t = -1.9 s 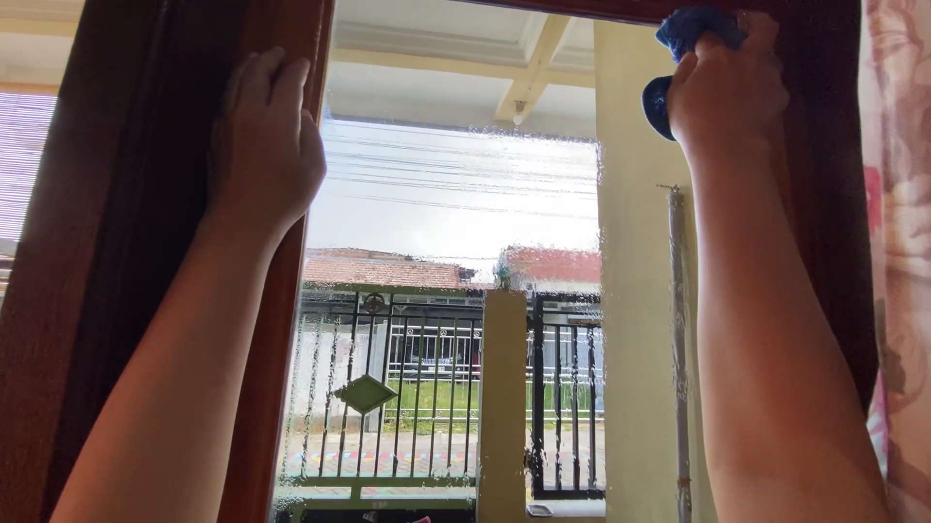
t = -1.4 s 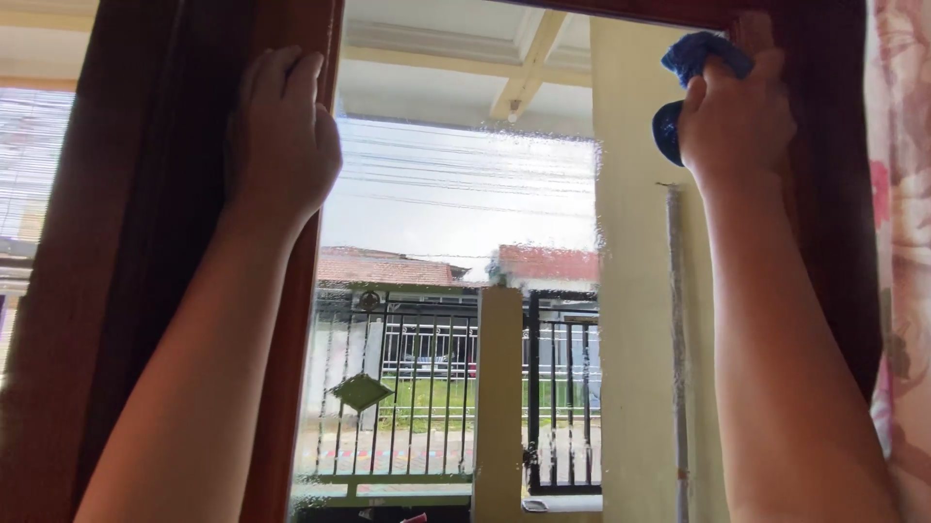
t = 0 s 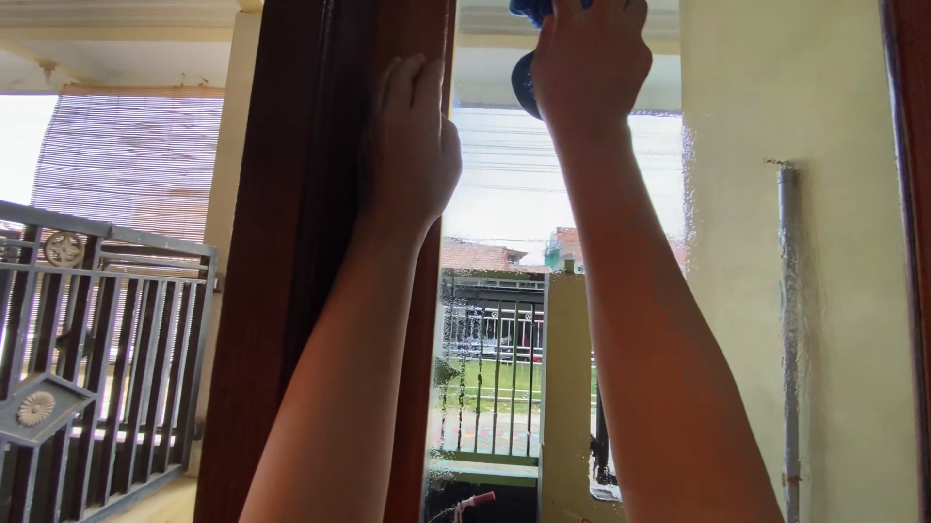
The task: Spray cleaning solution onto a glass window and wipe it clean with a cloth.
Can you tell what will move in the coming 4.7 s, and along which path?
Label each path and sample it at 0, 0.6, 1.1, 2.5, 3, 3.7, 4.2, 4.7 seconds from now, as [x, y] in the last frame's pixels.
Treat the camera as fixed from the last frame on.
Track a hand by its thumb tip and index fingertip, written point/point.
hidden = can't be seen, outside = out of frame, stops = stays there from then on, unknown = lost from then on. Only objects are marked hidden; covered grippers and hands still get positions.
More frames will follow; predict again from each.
blue cleaning cloth: [538, 36] [469, 43] [463, 67] [609, 55] [707, 43] [833, 38] [831, 59] [840, 74]
left hand: [427, 116]/[437, 62] [434, 121]/[436, 65] [446, 111]/[426, 44] [424, 114]/[439, 61] [412, 118]/[431, 76] [404, 115]/[421, 70] [406, 117]/[420, 77] [419, 124]/[427, 80]
right hand: [557, 10]/outside [488, 7]/outside [472, 43]/[469, 40] [617, 48]/[619, 17] [714, 39]/[723, 16] [836, 40]/[849, 25] [834, 66]/[850, 45] [836, 77]/[853, 73]

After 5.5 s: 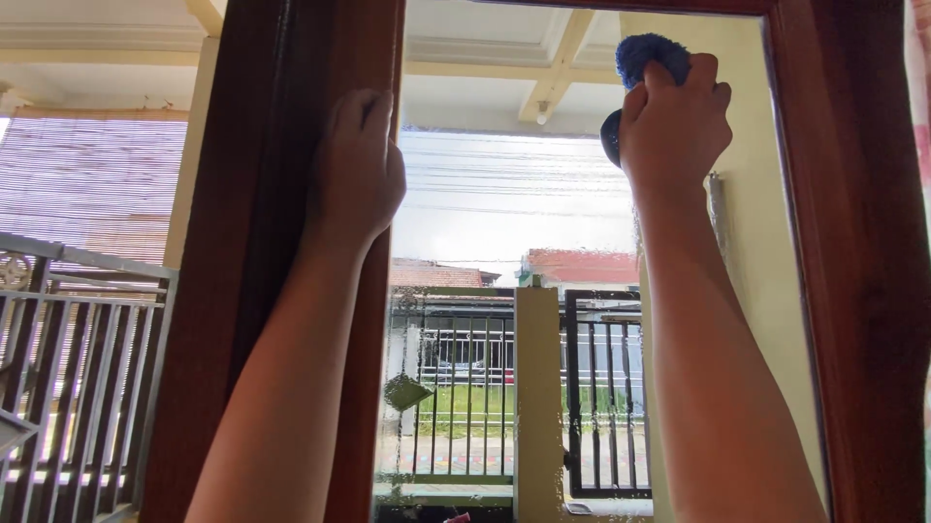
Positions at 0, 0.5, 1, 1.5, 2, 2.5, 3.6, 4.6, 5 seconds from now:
blue cleaning cloth: [643, 84] [555, 74] [473, 71] [431, 58] [417, 91] [411, 111] [521, 111] [693, 106] [714, 109]
left hand: [383, 138]/[389, 93] [376, 149]/[388, 106] [383, 160]/[391, 114] [389, 162]/[392, 116] [382, 156]/[381, 102] [382, 157]/[378, 102] [372, 157]/[378, 116] [359, 155]/[363, 120] [356, 159]/[359, 123]
right hand: [644, 91]/[651, 74] [553, 79]/[561, 59] [465, 77]/[480, 42] [430, 100]/[430, 39] [416, 111]/[413, 76] [411, 133]/[407, 100] [514, 131]/[526, 96] [684, 124]/[705, 98] [705, 125]/[724, 101]

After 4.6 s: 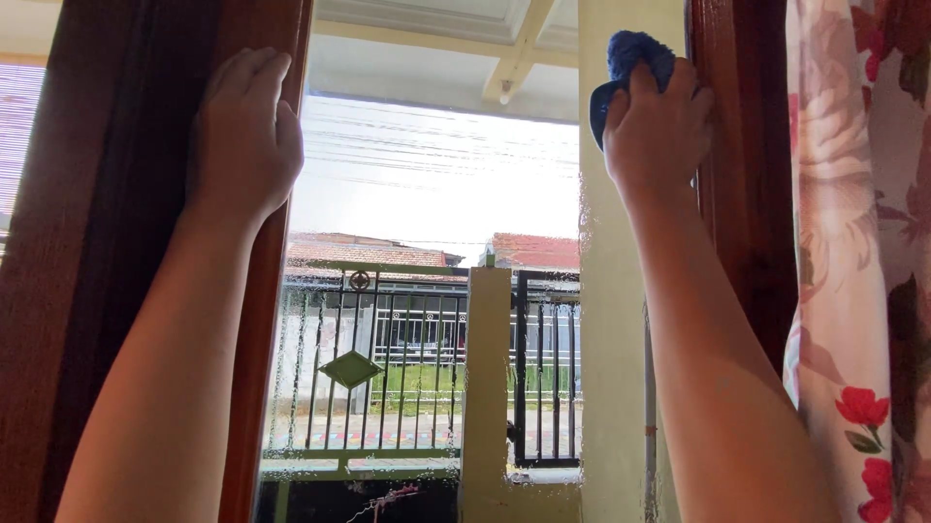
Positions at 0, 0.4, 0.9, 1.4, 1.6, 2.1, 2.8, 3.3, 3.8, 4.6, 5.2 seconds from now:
blue cleaning cloth: [630, 80] [649, 85] [652, 100] [648, 116] [632, 111] [529, 94] [400, 75] [346, 80] [335, 113] [462, 166] [655, 208]
left hand: [276, 103]/[281, 63] [273, 107]/[277, 67] [279, 125]/[282, 80] [283, 145]/[293, 100] [283, 146]/[290, 97] [291, 147]/[298, 104] [296, 156]/[299, 106] [300, 144]/[295, 98] [302, 163]/[293, 117] [271, 215]/[286, 166] [270, 215]/[286, 175]
right hand: [621, 98]/[641, 72] [641, 100]/[660, 77] [647, 123]/[661, 97] [644, 144]/[655, 112] [629, 141]/[639, 107] [525, 120]/[534, 84] [388, 101]/[403, 51] [334, 103]/[334, 53] [331, 142]/[327, 92] [454, 197]/[462, 148] [643, 237]/[658, 195]

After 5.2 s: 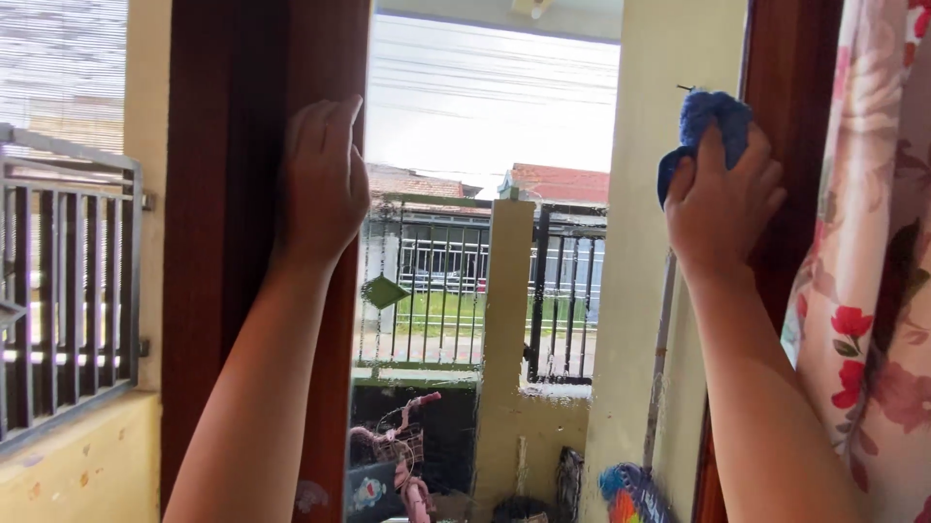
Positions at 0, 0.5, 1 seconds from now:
blue cleaning cloth: [706, 139] [644, 155] [409, 141]
left hand: [341, 140]/[355, 100] [342, 178]/[350, 126] [330, 242]/[334, 170]
right hand: [689, 169]/[710, 126] [622, 187]/[644, 147] [395, 187]/[400, 121]

